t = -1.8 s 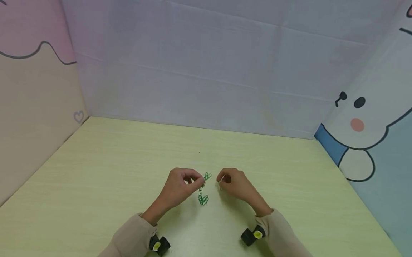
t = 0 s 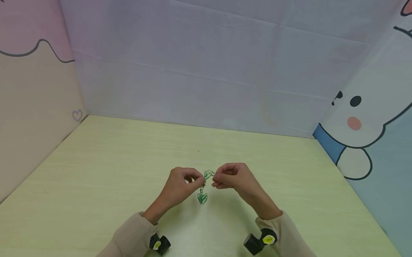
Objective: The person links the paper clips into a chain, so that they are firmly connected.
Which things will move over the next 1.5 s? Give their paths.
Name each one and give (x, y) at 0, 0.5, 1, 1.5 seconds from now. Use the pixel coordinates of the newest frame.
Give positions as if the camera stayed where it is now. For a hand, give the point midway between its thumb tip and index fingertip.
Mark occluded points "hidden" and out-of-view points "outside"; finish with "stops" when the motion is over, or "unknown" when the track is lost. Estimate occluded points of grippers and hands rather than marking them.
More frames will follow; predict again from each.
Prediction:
right hand: (214, 177) (210, 175) (207, 174) (205, 173)

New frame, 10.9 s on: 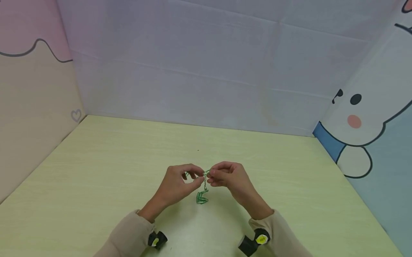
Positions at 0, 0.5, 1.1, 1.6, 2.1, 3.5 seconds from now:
green paper clip chain: (203, 194) (200, 195) (193, 193) stops
green paper clip: hidden hidden (196, 180) (196, 180) (196, 181) (207, 170)
left hand: (203, 178) (200, 178) (191, 170) (191, 172) (192, 173) (194, 174)
right hand: (208, 172) (202, 175) (200, 173) (196, 177) (197, 181) (207, 171)

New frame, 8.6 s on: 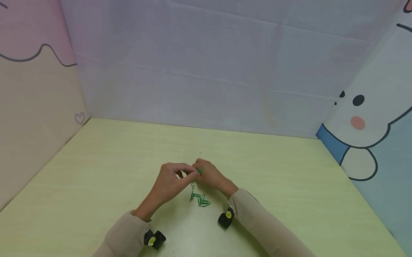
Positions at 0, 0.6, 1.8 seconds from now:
right hand: (190, 175) (196, 177) (206, 176)

